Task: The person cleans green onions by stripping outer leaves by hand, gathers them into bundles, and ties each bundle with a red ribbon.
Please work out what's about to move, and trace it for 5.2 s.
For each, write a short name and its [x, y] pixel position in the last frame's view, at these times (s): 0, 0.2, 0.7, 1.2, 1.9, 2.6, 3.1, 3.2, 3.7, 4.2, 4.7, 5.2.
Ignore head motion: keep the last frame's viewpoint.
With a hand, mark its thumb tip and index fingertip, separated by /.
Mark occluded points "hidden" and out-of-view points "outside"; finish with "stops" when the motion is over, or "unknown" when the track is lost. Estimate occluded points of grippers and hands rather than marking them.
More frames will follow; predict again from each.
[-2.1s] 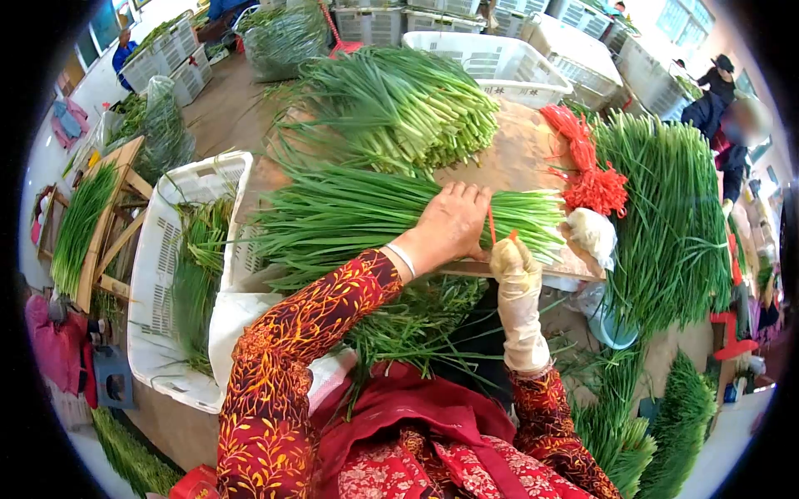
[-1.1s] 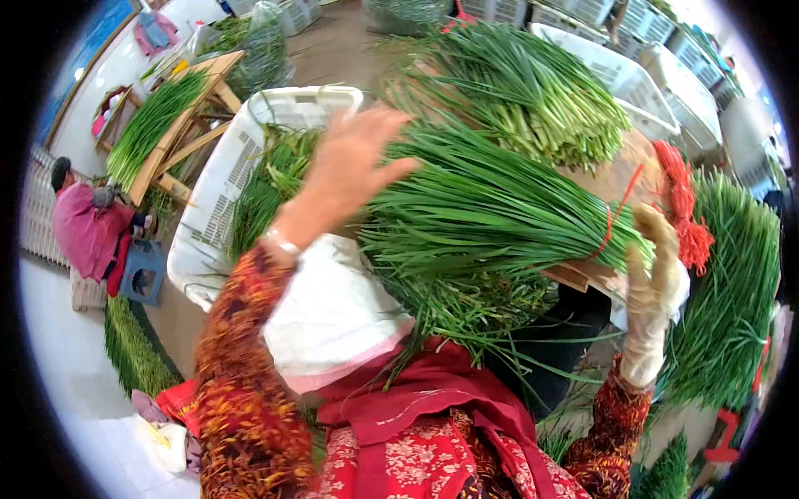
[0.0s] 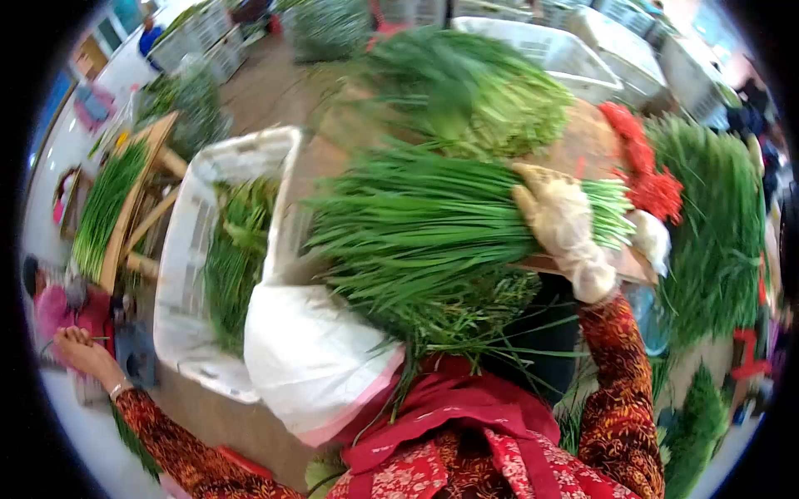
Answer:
green onion bundle tied with red ribbon: [468, 215] [477, 211] [477, 211] [477, 211] [473, 199] [485, 195] [499, 201] [511, 207] [550, 245] [669, 328] [648, 349] [634, 385]
left hand: [54, 331]/[64, 336] [99, 222]/[129, 243] [448, 347]/[442, 340] [511, 339]/[522, 304] [567, 242]/[577, 175] [560, 242]/[574, 177] [537, 238]/[564, 165] [537, 238]/[564, 166] [596, 286]/[596, 184] [601, 392]/[635, 315] [579, 391]/[607, 336] [568, 398]/[575, 378]
right hand: [499, 192]/[503, 165] [511, 258]/[520, 200] [553, 334]/[531, 341] [612, 211]/[616, 204] [614, 204]/[613, 198] [624, 204]/[626, 205] [656, 228]/[648, 224] [624, 272]/[614, 266] [601, 356]/[597, 260] [680, 371]/[673, 335] [661, 378]/[650, 345] [644, 417]/[637, 389]

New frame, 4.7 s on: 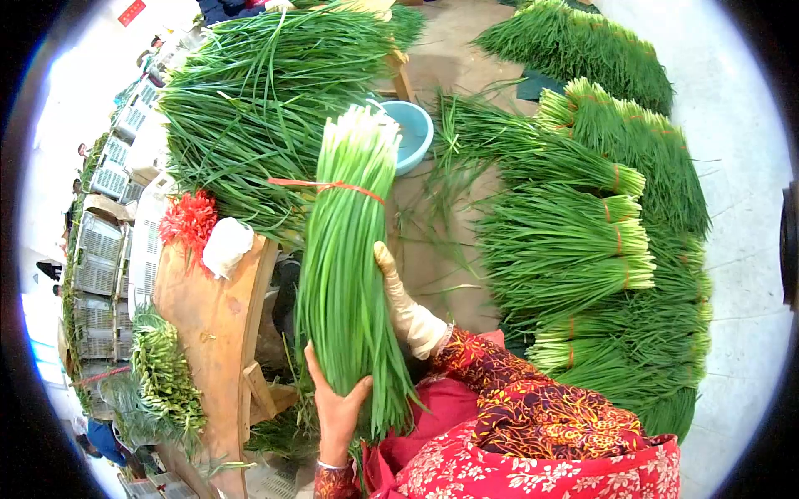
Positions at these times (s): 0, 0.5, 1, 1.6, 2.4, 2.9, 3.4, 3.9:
green onion bundle tied with red ribbon: [347, 262] [419, 257] [570, 216] [573, 250] [548, 252] stops
long loose green onion stalk: hidden hidden hidden [270, 59] [270, 59] [278, 56] [254, 102] hidden
left hand: [372, 380]/[309, 341] [396, 373]/[382, 349] [383, 369]/[379, 348] [355, 370]/[351, 350] [317, 388]/[313, 365] [305, 397]/[299, 374] [322, 394]/[319, 373] [329, 378]/[328, 363]
right hand: [391, 244]/[344, 257] [488, 224]/[450, 220] [628, 223]/[615, 229] [621, 247]/[609, 261] [294, 100]/[310, 110] [269, 64]/[280, 57] [256, 116]/[270, 104] [191, 97]/[197, 82]

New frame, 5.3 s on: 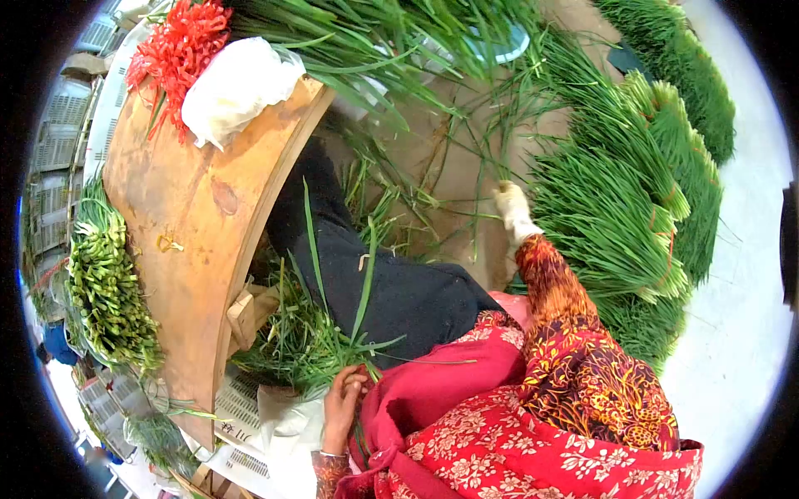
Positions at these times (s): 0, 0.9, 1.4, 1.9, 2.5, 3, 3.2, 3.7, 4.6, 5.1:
single green onion with pale stem: [489, 168] [523, 149] hidden [172, 445] [180, 414] [175, 404] [175, 405] [203, 437] [175, 425] [181, 432]
left hand: [358, 384]/[355, 368] [354, 377]/[353, 362] [347, 378]/[346, 362] [325, 424]/[319, 401] [218, 427]/[219, 407] [267, 416]/[276, 407] [319, 424]/[319, 412] [200, 435]/[195, 413] [185, 432]/[174, 410] [186, 437]/[179, 420]
right hand: [491, 191]/[497, 189] [513, 197]/[506, 184] unknown

